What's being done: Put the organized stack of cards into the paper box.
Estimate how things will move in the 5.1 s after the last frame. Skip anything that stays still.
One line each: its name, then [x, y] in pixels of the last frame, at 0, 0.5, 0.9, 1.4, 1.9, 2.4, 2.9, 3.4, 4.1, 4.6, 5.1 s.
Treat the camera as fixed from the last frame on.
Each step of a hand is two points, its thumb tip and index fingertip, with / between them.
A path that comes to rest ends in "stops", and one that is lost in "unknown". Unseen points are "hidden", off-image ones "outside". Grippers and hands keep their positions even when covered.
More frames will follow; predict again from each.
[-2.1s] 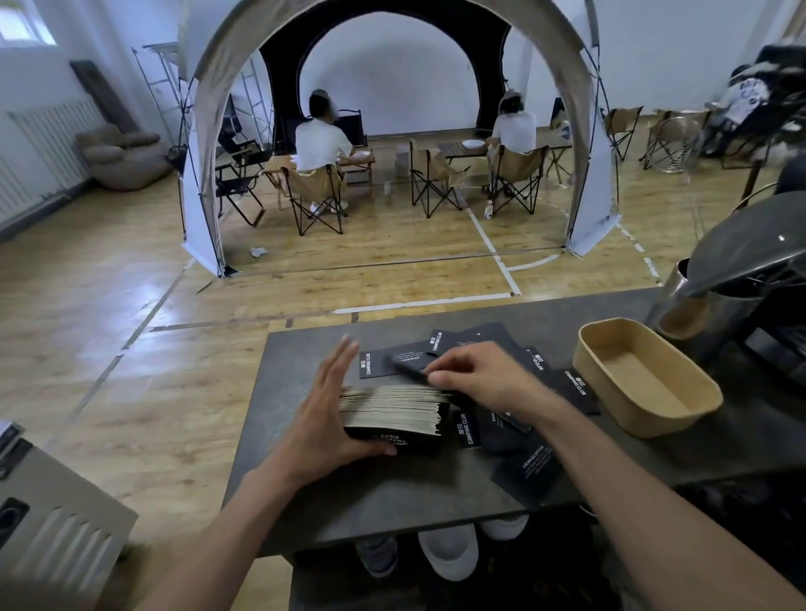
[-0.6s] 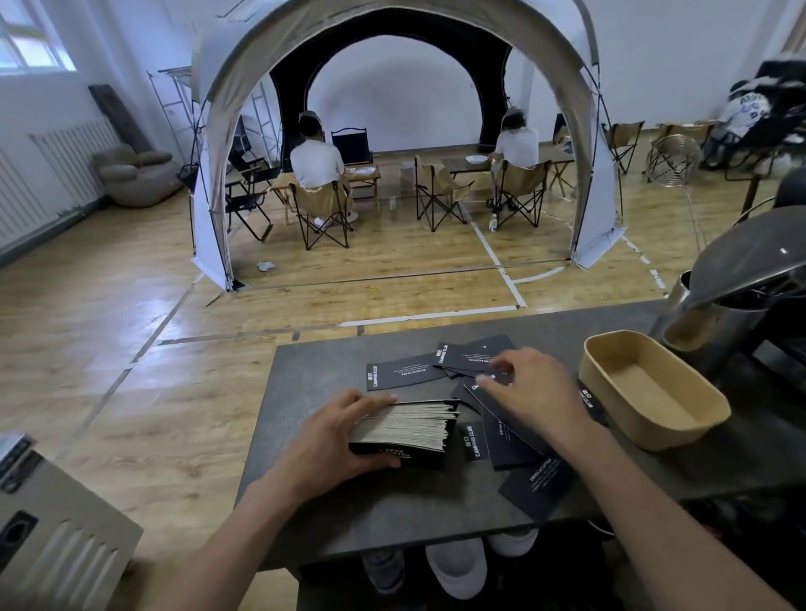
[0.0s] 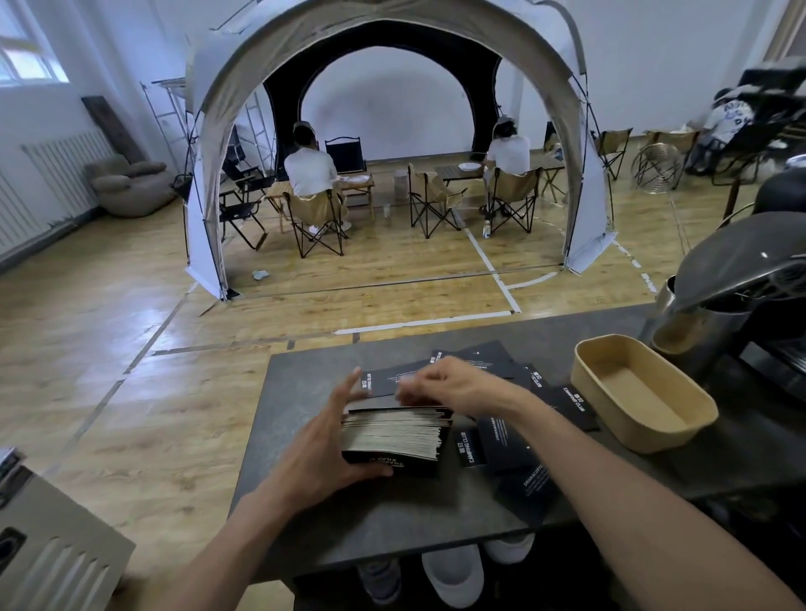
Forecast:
stack of black cards: [394, 437] [395, 439] [394, 440] [394, 439] [402, 424] [404, 422] [403, 423] [403, 424] [411, 427] stops
black card: [471, 355] [436, 340] hidden hidden hidden hidden hidden hidden hidden hidden hidden
black card: [392, 378] [392, 378] [392, 378] [377, 385] hidden hidden hidden hidden hidden hidden hidden
black card: hidden hidden hidden hidden hidden hidden hidden hidden [442, 356] [459, 364] [460, 359]
left hand: [392, 475]/[361, 368] [394, 473]/[370, 390] [393, 470]/[378, 412] [393, 474]/[372, 394] [397, 455]/[383, 401] [400, 458]/[388, 388] [396, 453]/[385, 394] [398, 459]/[385, 382] [403, 461]/[393, 373] [403, 462]/[396, 400] [403, 463]/[394, 394]
right hand: [400, 383]/[404, 406] [444, 357]/[446, 346] [406, 372]/[406, 357] [401, 380]/[404, 383] [486, 378]/[489, 366] [482, 377]/[481, 363] [451, 351]/[463, 374] [443, 378]/[458, 369] [463, 377]/[468, 363] [472, 376]/[472, 351] [471, 374]/[476, 345]

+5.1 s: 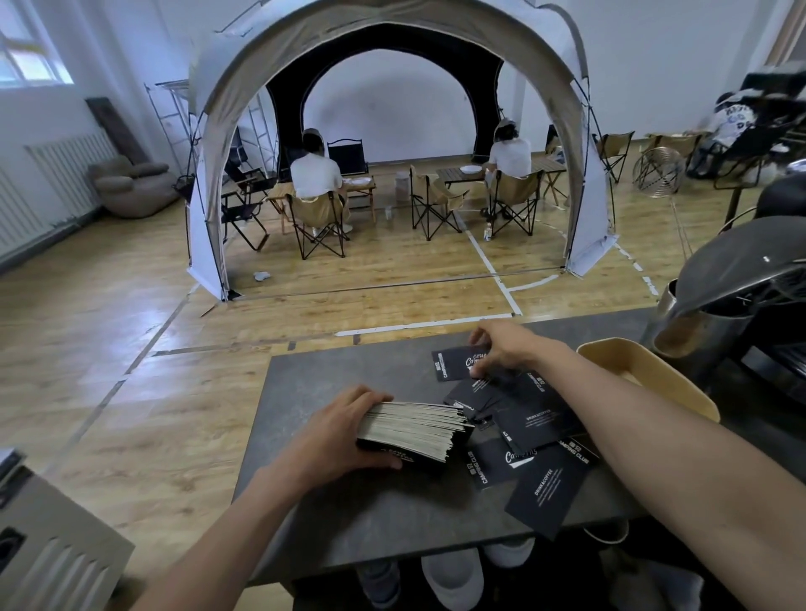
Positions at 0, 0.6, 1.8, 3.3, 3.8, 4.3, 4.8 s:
black card: [476, 396] [472, 389] [461, 355] hidden hidden hidden hidden
black card: hidden hidden [484, 391] [493, 375] [497, 374] [469, 315] hidden
left hand: [403, 466]/[394, 397] [402, 462]/[399, 389] [402, 465]/[389, 380] [407, 462]/[401, 396] [407, 462]/[401, 396] [407, 465]/[391, 371] [407, 457]/[399, 401]
right hand: [472, 377]/[477, 348] [464, 402]/[486, 382] [474, 385]/[476, 367] [476, 390]/[496, 343] [480, 391]/[502, 356] [506, 320]/[517, 307] [470, 375]/[523, 382]

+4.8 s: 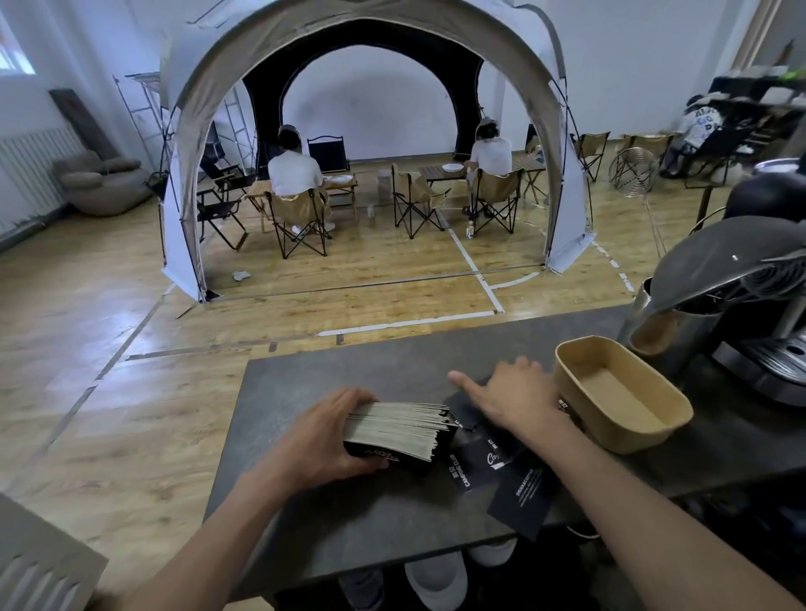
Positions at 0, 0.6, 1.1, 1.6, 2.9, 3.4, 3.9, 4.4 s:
black card: [469, 406] [462, 369] [453, 361] hidden hidden hidden hidden hidden
black card: hidden hidden hidden hidden [500, 412] [456, 351] hidden hidden
left hand: [388, 462]/[380, 404] [389, 458]/[376, 398] [388, 459]/[376, 399] [390, 461]/[372, 373] [390, 457]/[384, 394] [390, 461]/[382, 381] [389, 457]/[380, 395] [388, 455]/[388, 383]
right hand: [452, 376]/[504, 382] [462, 391]/[471, 381] [469, 385]/[469, 353] [450, 373]/[445, 360] [480, 377]/[463, 364] [460, 352]/[459, 345] [481, 423]/[474, 388] [461, 374]/[449, 363]

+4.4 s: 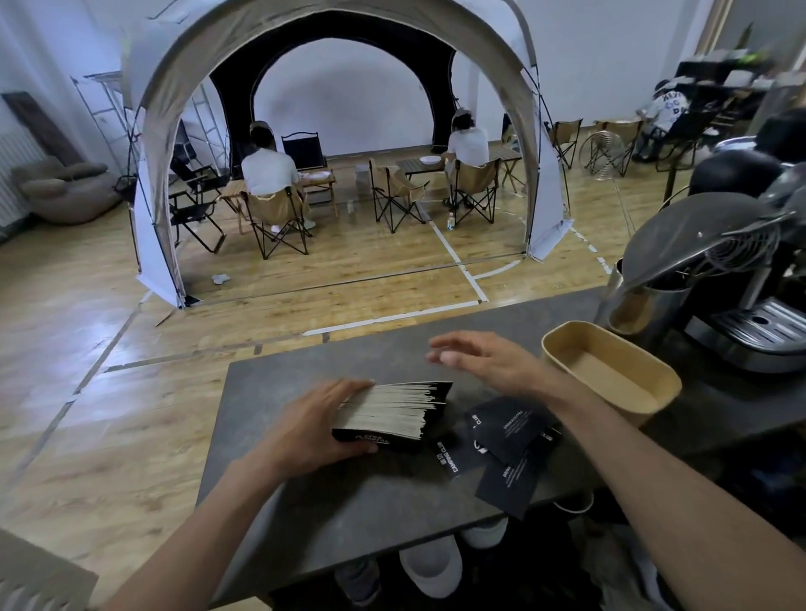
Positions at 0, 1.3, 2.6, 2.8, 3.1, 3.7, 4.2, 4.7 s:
stack of black cards: [389, 415] [386, 431] [392, 436] stops
black card: hidden [440, 356] [446, 353] [446, 353] [443, 354] [449, 335] hidden hidden
left hand: [376, 447]/[372, 376] [381, 467]/[370, 404] [384, 478]/[348, 354] [383, 477]/[388, 397] [384, 478]/[382, 403] [386, 479]/[383, 400] [385, 472]/[380, 401] [387, 477]/[367, 360]
right hand: [444, 362]/[431, 352] [457, 374]/[448, 334] [455, 385]/[445, 389] [455, 376]/[443, 392] [450, 375]/[460, 343] [459, 332]/[463, 334] [436, 378]/[450, 354] [432, 362]/[439, 318]

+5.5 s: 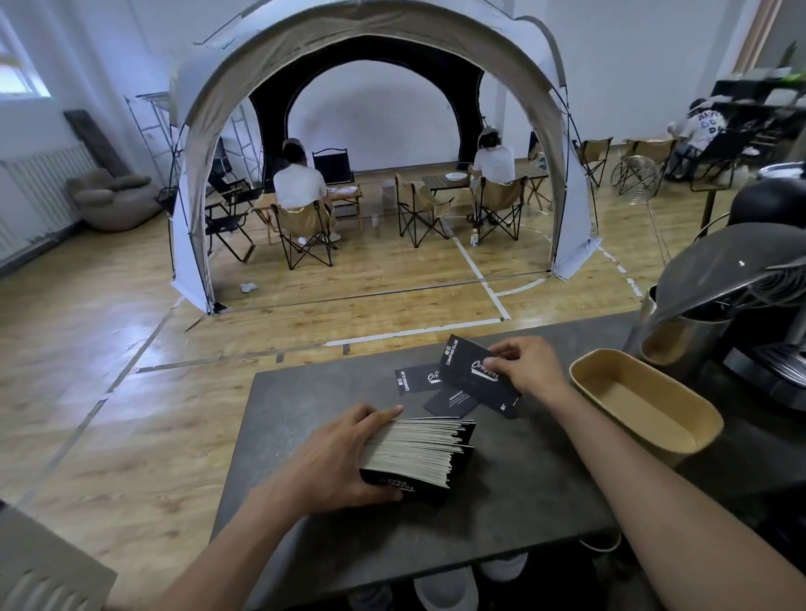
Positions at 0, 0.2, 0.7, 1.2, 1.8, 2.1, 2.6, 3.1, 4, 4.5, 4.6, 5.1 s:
stack of black cards: [414, 455] [414, 457] [413, 459] [412, 457] [415, 455] [416, 457] [415, 456] [415, 453] [423, 415] [425, 423] [424, 416] [432, 410]
black card: hidden [484, 389] [465, 384] [449, 371] hidden hidden hidden hidden hidden hidden hidden hidden
black card: [451, 402] [451, 402] [451, 402] [460, 399] [468, 396] [473, 393] [453, 365] hidden hidden hidden hidden hidden
black card: hidden hidden hidden hidden hidden [441, 402] [441, 402] [456, 398] hidden hidden hidden hidden
left hand: [402, 495]/[401, 402] [405, 498]/[401, 416] [401, 494]/[395, 420] [402, 502]/[386, 379] [404, 494]/[400, 390] [404, 493]/[411, 404] [405, 497]/[394, 419] [405, 492]/[399, 410] [432, 458]/[389, 370] [424, 454]/[398, 376] [422, 445]/[402, 375] [441, 440]/[409, 361]
right hand: [483, 367]/[487, 359] [487, 348]/[489, 353] [471, 405]/[487, 387] [449, 397]/[456, 355] [477, 409]/[462, 374] [477, 410]/[478, 378] [472, 365]/[467, 374] [477, 418]/[473, 382] [444, 382]/[435, 383] [435, 453]/[432, 368] [432, 435]/[433, 364] [437, 436]/[449, 363]

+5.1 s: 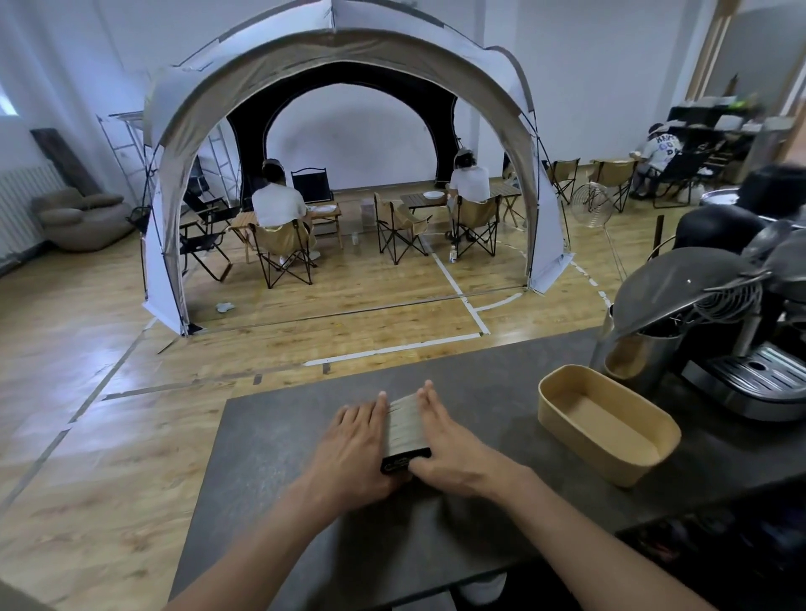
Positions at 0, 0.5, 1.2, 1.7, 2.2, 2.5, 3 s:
stack of black cards: [405, 432] [402, 429] [401, 424] [408, 423] [392, 355] [386, 317] [408, 372]
brown paper box: [608, 423] [608, 423] [608, 423] [608, 423] [549, 404] [410, 407] [402, 422]
left hand: [415, 462]/[382, 383] [409, 463]/[380, 377] [401, 451]/[388, 380] [412, 451]/[391, 392] [397, 383]/[370, 323] [392, 349]/[362, 285] [408, 400]/[398, 338]
right hand: [411, 458]/[422, 383] [412, 430]/[425, 377] [412, 444]/[399, 380] [446, 422]/[446, 352] [493, 404]/[475, 382] [377, 428]/[353, 414] [410, 391]/[396, 334]

